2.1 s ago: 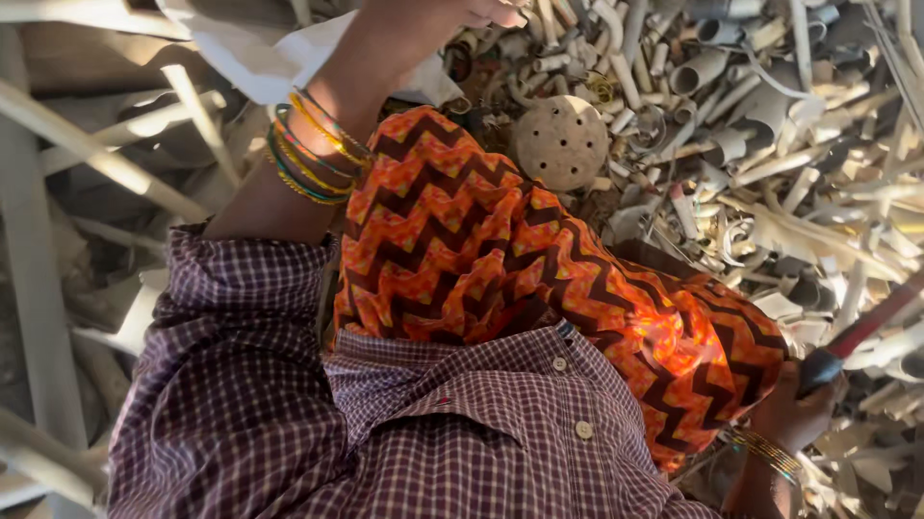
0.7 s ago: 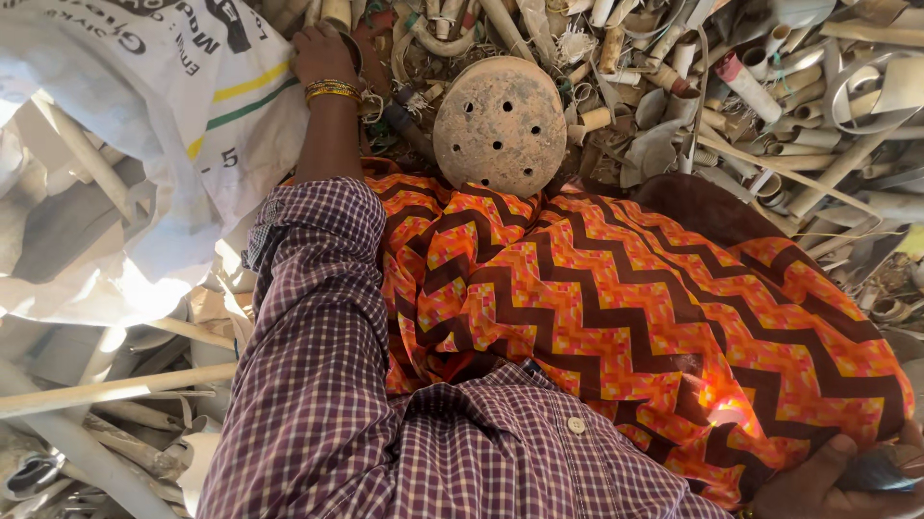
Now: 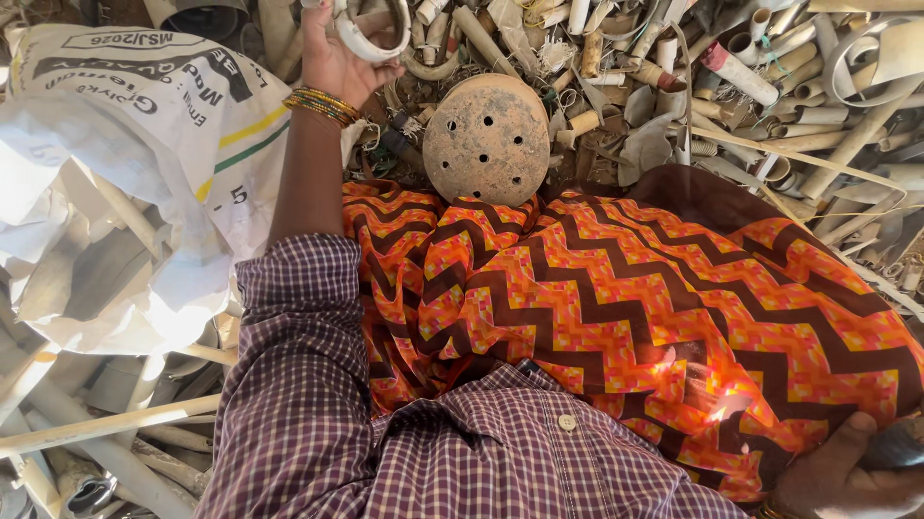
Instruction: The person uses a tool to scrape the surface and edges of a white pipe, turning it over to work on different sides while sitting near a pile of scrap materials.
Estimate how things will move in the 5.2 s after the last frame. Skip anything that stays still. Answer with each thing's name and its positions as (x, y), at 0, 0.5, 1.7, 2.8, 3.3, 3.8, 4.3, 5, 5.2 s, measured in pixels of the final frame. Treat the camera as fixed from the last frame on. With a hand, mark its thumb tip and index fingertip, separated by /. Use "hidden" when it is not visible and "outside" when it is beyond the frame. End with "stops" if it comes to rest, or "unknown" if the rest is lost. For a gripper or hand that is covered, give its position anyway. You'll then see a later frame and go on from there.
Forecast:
red blade tool with blue handle: (899, 443) outside (489, 271) (511, 233) (492, 224) (537, 190) (554, 197) (573, 166) (579, 160)
wide white pipe ring: (371, 24) (393, 137) (422, 141) (407, 131) (405, 126) (128, 165) hidden hidden hidden
left hand: (319, 9)/(390, 17) (327, 129)/(424, 123) (375, 150)/(409, 118) (386, 159)/(398, 127) (386, 154)/(399, 122) (140, 163)/(122, 153) (222, 129)/(207, 120) (359, 79)/(340, 54) (363, 60)/(336, 38)
right hand: (856, 429)/(923, 438) (848, 415)/(899, 406) (566, 319)/(559, 277) (565, 301)/(568, 256) (564, 300)/(565, 255) (576, 275)/(593, 230) (583, 307)/(605, 258) (585, 288)/(593, 249) (589, 282)/(597, 245)

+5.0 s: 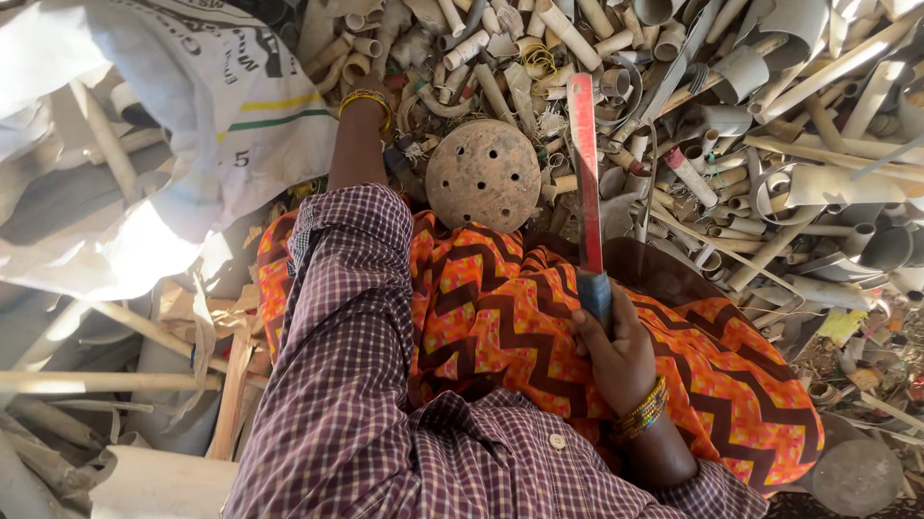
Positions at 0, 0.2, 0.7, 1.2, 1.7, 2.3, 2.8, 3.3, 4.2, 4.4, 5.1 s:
red blade tool with blue handle: (588, 202) (589, 201) (586, 189) (538, 197) (540, 204) (700, 219) outside outside outside outside (529, 177)
short white pipe piece: hidden hidden (395, 51) (487, 136) (474, 140) hidden hidden hidden hidden hidden hidden
small cream pipe stub: (563, 183) (563, 183) (563, 183) (563, 183) (563, 183) (563, 183) (563, 183) (563, 183) (603, 194) (631, 179) (482, 113)
left hand: (388, 98)/(376, 73) (395, 84)/(375, 59) (394, 48)/(388, 50) (458, 139)/(468, 141) (447, 145)/(448, 136) (122, 116)/(109, 122) (439, 149)/(426, 140) (500, 209)/(501, 194) (599, 197)/(598, 184) (639, 197)/(626, 171) (471, 94)/(489, 115)
right hand: (580, 312)/(589, 280) (582, 309)/(591, 280) (581, 302)/(592, 268) (554, 319)/(583, 283) (549, 305)/(579, 273) (643, 319)/(660, 305) outside/(916, 512) outside (909, 474)/(922, 437) (864, 438)/(888, 403) (584, 279)/(608, 247)

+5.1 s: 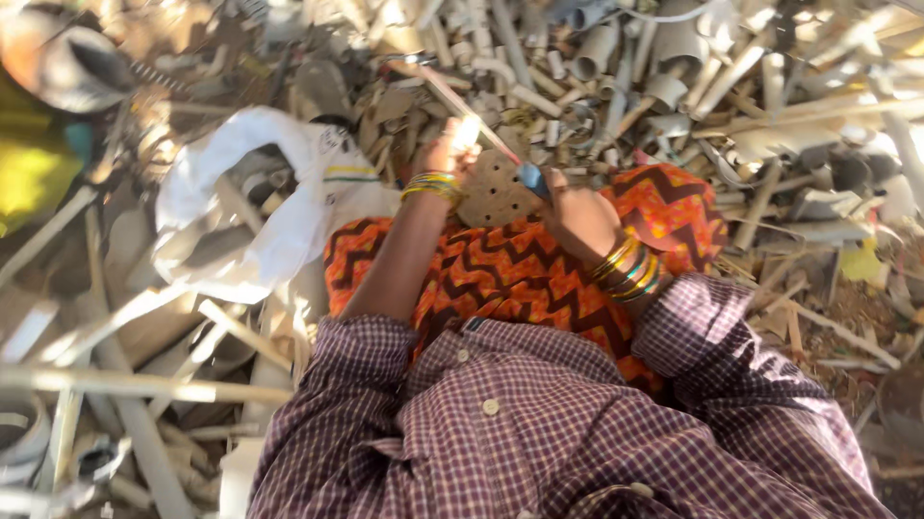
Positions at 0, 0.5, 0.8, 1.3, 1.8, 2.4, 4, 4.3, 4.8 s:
red blade tool with blue handle: (476, 127) (645, 104) (843, 139) (874, 224) (863, 254) (615, 105) (597, 133) (712, 138) (844, 110)
small cream pipe stub: (463, 133) (262, 165) hidden hidden hidden hidden hidden hidden hidden
narrow white pipe length: (534, 99) (534, 99) (534, 99) (534, 99) (543, 80) (519, 150) (260, 169) hidden hidden
left hand: (450, 117)/(468, 132) (284, 160)/(261, 167) (431, 139)/(408, 128) (528, 101)/(540, 62) (538, 79)/(533, 68) (505, 147)/(519, 163) (265, 187)/(274, 189) (270, 148)/(279, 150) (573, 147)/(574, 143)
right hand: (540, 196)/(551, 168) (641, 188)/(650, 173) (761, 216)/(773, 211) (789, 282)/(803, 273) (797, 286)/(813, 282) (625, 219)/(649, 183) (600, 213)/(613, 222) (685, 204)/(693, 210) (785, 200)/(789, 205)

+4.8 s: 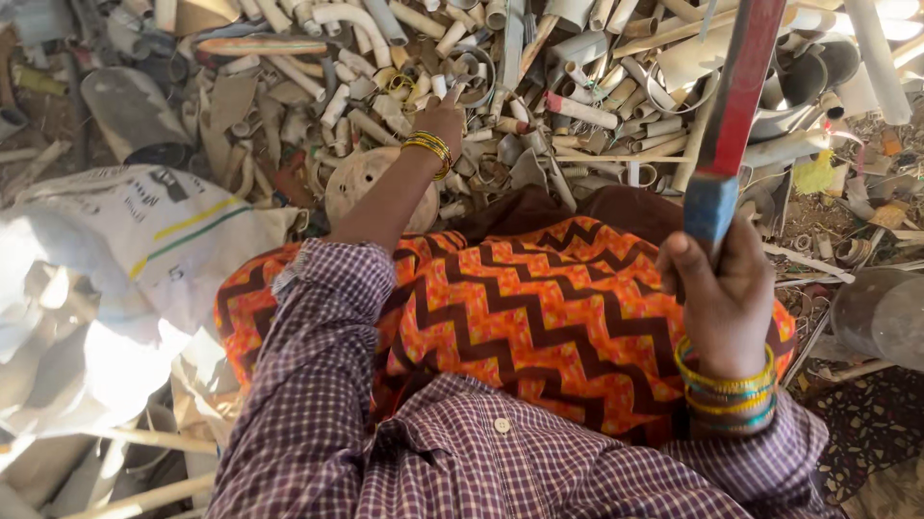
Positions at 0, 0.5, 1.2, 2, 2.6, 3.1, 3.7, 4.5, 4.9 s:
red blade tool with blue handle: (733, 108) (717, 100) (586, 151) (388, 211) (383, 216) (377, 216) (372, 225) (435, 159) (375, 174)
small white pipe fitting: hidden hidden (368, 190) (400, 198) (402, 198) (400, 201) (400, 204) (348, 149) (377, 158)
left hand: (454, 132)/(454, 126) (469, 69)/(466, 60) (355, 202)/(359, 198) (396, 205)/(398, 192) (396, 209)/(392, 194) (393, 212)/(390, 197) (393, 216)/(390, 201) (345, 158)/(341, 153) (379, 170)/(372, 162)
right hand: (682, 232)/(688, 232) (672, 228)/(676, 216) (525, 250)/(531, 208) (434, 262)/(443, 231) (436, 263)/(444, 232) (431, 267)/(438, 237) (429, 267)/(440, 243) (449, 201)/(464, 187) (421, 223)/(439, 211)

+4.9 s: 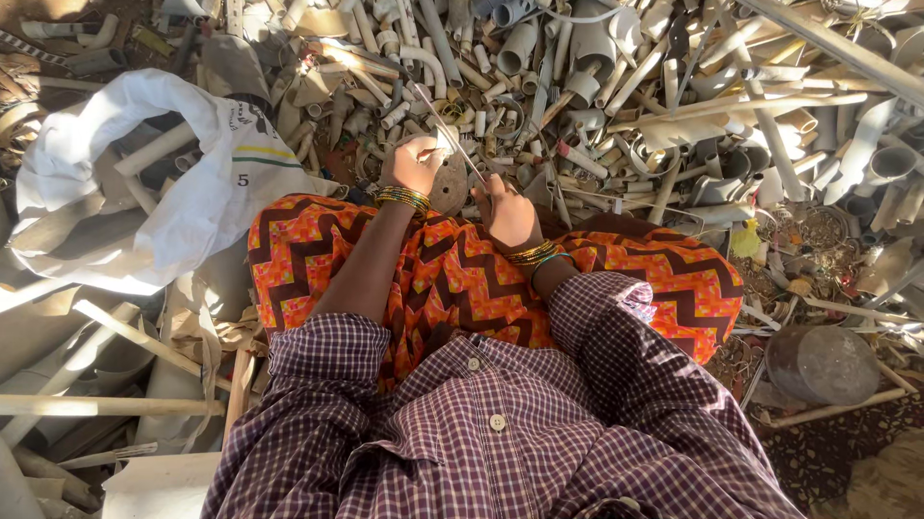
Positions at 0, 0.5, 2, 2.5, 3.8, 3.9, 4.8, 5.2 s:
red blade tool with blue handle: (452, 140) (467, 139) (509, 118) (489, 143) (534, 172) (534, 173) (525, 184) (521, 155)
left hand: (442, 152)/(437, 144) (450, 161)/(447, 155) (450, 160)/(448, 153) (424, 156)/(421, 151) (296, 415)/(296, 390) (308, 424)/(308, 404) (331, 415)/(324, 388) (340, 418)/(337, 385)
right hand: (476, 192)/(493, 187) (482, 192)/(494, 185) (500, 175)/(511, 177) (481, 199)/(495, 199) (523, 223)/(531, 223) (525, 226)/(531, 224) (515, 231)/(518, 228) (512, 209)/(518, 205)

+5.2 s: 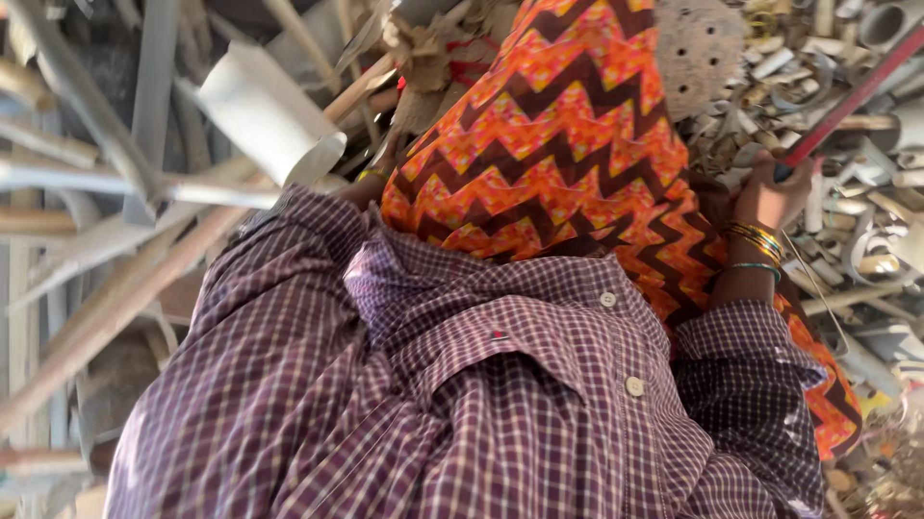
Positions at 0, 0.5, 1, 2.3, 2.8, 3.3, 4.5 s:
red blade tool with blue handle: (845, 104) (820, 144) (846, 110) hidden hidden (852, 190) outside
left hand: (419, 203)/(436, 174) (422, 205)/(452, 179) (436, 200)/(455, 177) (518, 85)/(514, 78) unknown
right hand: (760, 153)/(770, 155) (759, 191)/(772, 199) (776, 165)/(785, 166) unknown

